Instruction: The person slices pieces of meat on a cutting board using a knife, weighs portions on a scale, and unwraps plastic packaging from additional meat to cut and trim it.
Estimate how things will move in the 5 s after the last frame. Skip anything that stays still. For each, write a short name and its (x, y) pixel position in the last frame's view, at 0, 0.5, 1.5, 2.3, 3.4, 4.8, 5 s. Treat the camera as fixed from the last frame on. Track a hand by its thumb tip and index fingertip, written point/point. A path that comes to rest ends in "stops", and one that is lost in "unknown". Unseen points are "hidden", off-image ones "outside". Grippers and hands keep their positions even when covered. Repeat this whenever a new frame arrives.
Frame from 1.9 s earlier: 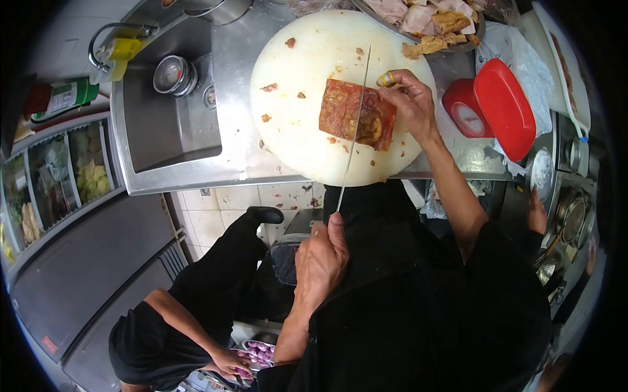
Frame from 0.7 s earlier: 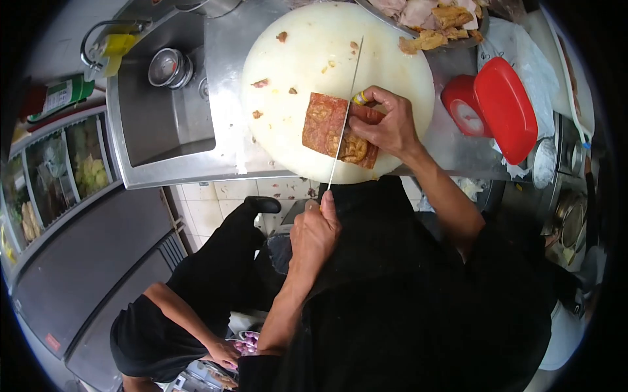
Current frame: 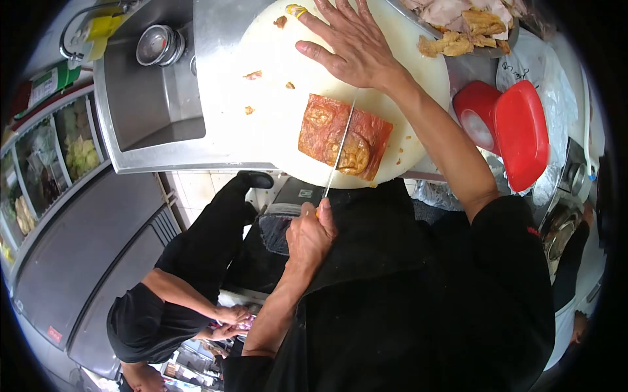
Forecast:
long knife with yellow handle: (343, 140) (340, 139) (296, 101) (243, 131) (149, 179) (276, 168) (257, 182)
block of roast pork belly: (365, 143) (365, 143) (355, 108) (374, 128) hidden (347, 86) (329, 96)
left hand: (327, 199)/(316, 216) (323, 204)/(316, 217) (274, 172)/(273, 182) (245, 213)/(265, 220) (163, 210)/(186, 217) (273, 233)/(288, 245) (260, 239)/(280, 251)
right hand: (306, 44)/(303, 7) (299, 54)/(296, 22) (367, 138)/(374, 98) (542, 201)/(543, 203) (123, 73)/(138, 60) (349, 125)/(347, 48) (341, 116)/(308, 80)

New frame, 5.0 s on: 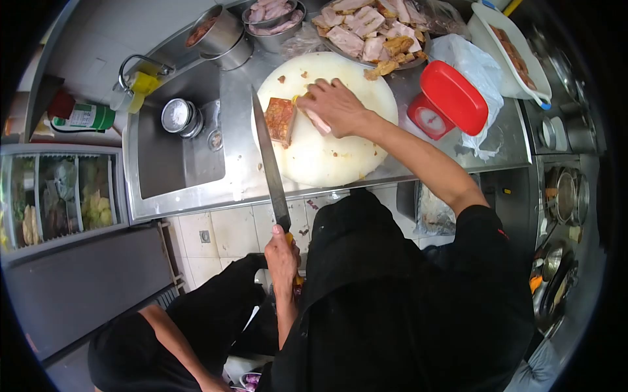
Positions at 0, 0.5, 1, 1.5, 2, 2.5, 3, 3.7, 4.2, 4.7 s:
long knife with yellow handle: (272, 171) (255, 194) (250, 216) (250, 218) (249, 212) (279, 181) (309, 162) (311, 160) (314, 135) (313, 143)
block of roast pork belly: (316, 117) (318, 108) (448, 81) (448, 90) (449, 91) (329, 139) (325, 134) stops
left hand: (274, 224)/(292, 247) (256, 240)/(278, 258) (253, 258)/(274, 270) (255, 260)/(276, 272) (254, 255)/(277, 268) (274, 239)/(294, 262) (298, 221)/(303, 245) (300, 211)/(300, 239) (305, 178)/(307, 205) (306, 184)/(307, 212)
right hand: (326, 126)/(301, 101) (319, 134)/(329, 99) (452, 99)/(457, 66) (450, 107)/(454, 66) (443, 104)/(449, 66) (328, 136)/(322, 120) (323, 126)/(330, 109) (322, 130)/(327, 112) (323, 128)/(328, 111) (323, 124)/(326, 110)

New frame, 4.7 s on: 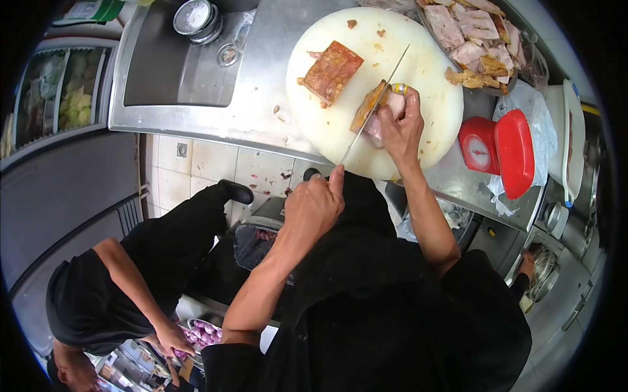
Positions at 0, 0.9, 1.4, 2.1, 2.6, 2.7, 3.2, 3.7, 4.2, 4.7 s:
long knife with yellow handle: (365, 122) (366, 119) (338, 156) (344, 145) (335, 144) (325, 142) (277, 146) (279, 145) (284, 169) (272, 177)
block of roast pork belly: (381, 114) (379, 114) (383, 120) (383, 120) (383, 120) (383, 120) (382, 79) (515, 124) (514, 146) (515, 154)
thin slice of pork trimming: (368, 106) (368, 105) (367, 107) (499, 6) (490, 20) (490, 20) hidden hidden hidden hidden
left hand: (338, 169)/(323, 197) (337, 165)/(321, 189) (311, 201)/(296, 223) (313, 201)/(301, 227) (310, 207)/(303, 224) (299, 210)/(294, 228) (260, 219)/(266, 237) (254, 210)/(261, 232) (254, 230)/(260, 245) (252, 233)/(264, 246)
right hand: (385, 105)/(396, 90) (381, 106)/(396, 89) (372, 117)/(368, 104) (498, 8)/(499, 3) (444, 58)/(435, 27) (409, 124)/(387, 96) (380, 103)/(381, 64) (507, 141)/(526, 114) (506, 155)/(524, 128) (512, 147)/(532, 128)

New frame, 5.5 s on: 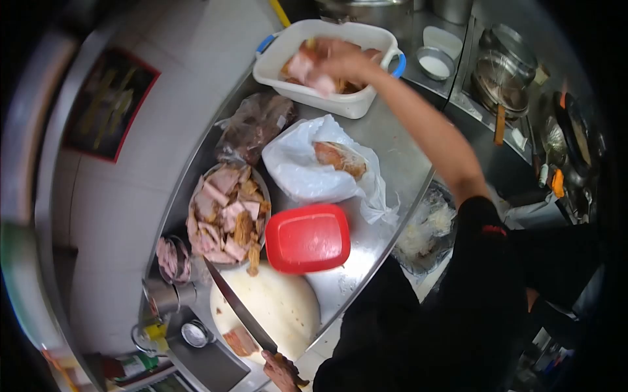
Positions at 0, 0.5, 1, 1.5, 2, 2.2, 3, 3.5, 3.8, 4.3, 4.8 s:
long knife with yellow handle: (245, 316) (240, 308) (247, 322) (240, 339) (238, 390) outside outside (264, 390) outside (265, 389) (269, 366)
block of roast pork belly: (312, 69) (349, 23) (364, 45) (357, 48) hidden hidden hidden hidden hidden hidden hidden
block of roast pork belly: (240, 341) (240, 341) (240, 341) (240, 341) (240, 341) (240, 341) (278, 245) (298, 231) (299, 233) (243, 317) (266, 330)
left hand: (276, 352)/(285, 356) (274, 345)/(269, 345) (285, 362)/(276, 357) (279, 367)/(280, 367) outside outside outside outside outside outside outside
right hand: (309, 80)/(307, 53) (349, 33)/(340, 21) (368, 49)/(366, 37) (344, 18)/(343, 6) (253, 334)/(227, 327) (249, 341)/(225, 343) (285, 267)/(272, 239) (308, 254)/(285, 219) (301, 256)/(273, 219) (252, 332)/(232, 321) (255, 334)/(248, 319)

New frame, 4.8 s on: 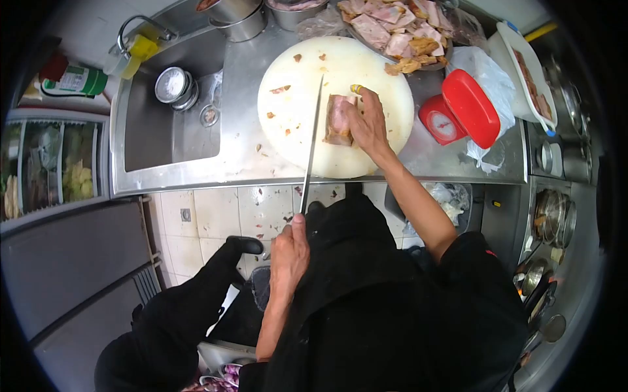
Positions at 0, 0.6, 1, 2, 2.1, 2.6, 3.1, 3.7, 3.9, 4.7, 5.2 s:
long knife with yellow handle: (311, 157) (323, 146) (327, 126) (328, 125) (325, 148) (324, 152) (321, 169) (298, 155) (300, 144) (278, 152) (262, 135)
block of roast pork belly: (341, 120) (339, 119) (340, 119) (340, 120) (338, 119) (338, 115) (332, 126) (332, 126) (332, 126) (335, 129) (299, 107)
thin slice of pork trimming: hidden hidden hidden (328, 119) (327, 119) (327, 116) (311, 117) (417, 12) (432, 1) hidden hidden
left hand: (296, 216)/(301, 239) (309, 205)/(305, 233) (318, 173)/(313, 201) (330, 176)/(319, 202) (316, 196)/(312, 222) (316, 191)/(311, 214) (305, 205)/(298, 238) (288, 201)/(296, 234) (298, 190)/(308, 224) (278, 200)/(295, 229) (260, 180)/(276, 209)
right hand: (343, 108)/(353, 90) (337, 111)/(343, 94) (337, 111)/(344, 95) (337, 108)/(341, 99) (338, 106)/(343, 98) (337, 108)/(345, 96) (315, 125)/(307, 113) (416, 20)/(420, 10) (436, 3)/outside (358, 133)/(331, 123) (314, 122)/(311, 97)

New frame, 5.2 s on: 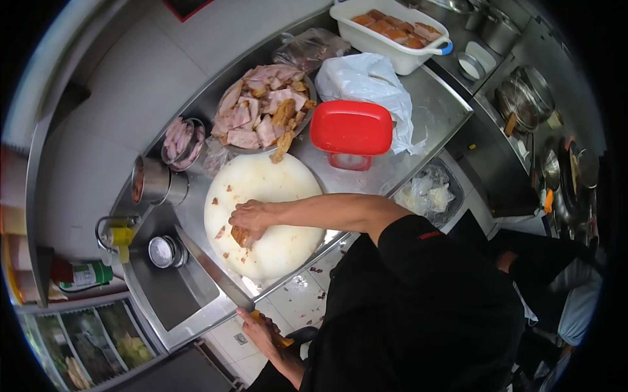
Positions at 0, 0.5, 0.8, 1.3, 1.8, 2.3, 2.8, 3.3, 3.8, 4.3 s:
long knife with yellow handle: (221, 279) (224, 258) (229, 248) (236, 230) (229, 212) (232, 214) (230, 252) (237, 254) (230, 239) (238, 219)
block of roast pork belly: (242, 233) (362, 22) (398, 19) (400, 19) (403, 19) (403, 19) (403, 19) (403, 19) (403, 19) hidden
white plastic bag: (365, 86) (365, 86) (365, 86) (365, 86) (347, 99) (346, 101) (351, 94) (375, 82) (379, 99) (380, 96)
plastic-wrapped slab of pork: hidden (383, 90) (383, 90) (383, 90) (382, 96) (380, 88) (381, 80) (412, 96) (440, 115) (468, 158)
left hand: (236, 308)/(262, 318) (265, 292)/(247, 286) (275, 264)/(261, 269) (286, 272)/(254, 249) (281, 245)/(265, 253) (279, 262)/(257, 235) (286, 284)/(256, 272) (292, 287)/(262, 276) (279, 279)/(250, 264) (262, 253)/(263, 263)
right hand: (254, 241)/(240, 225) (372, 26)/(360, 8) (400, 23)/(396, 13) (401, 16)/(403, 18) (365, 96)/(367, 84) (346, 95)/(344, 97) (351, 81)/(351, 81) (380, 54)/(375, 63) (453, 119)/(443, 118) (493, 171)/(482, 164)

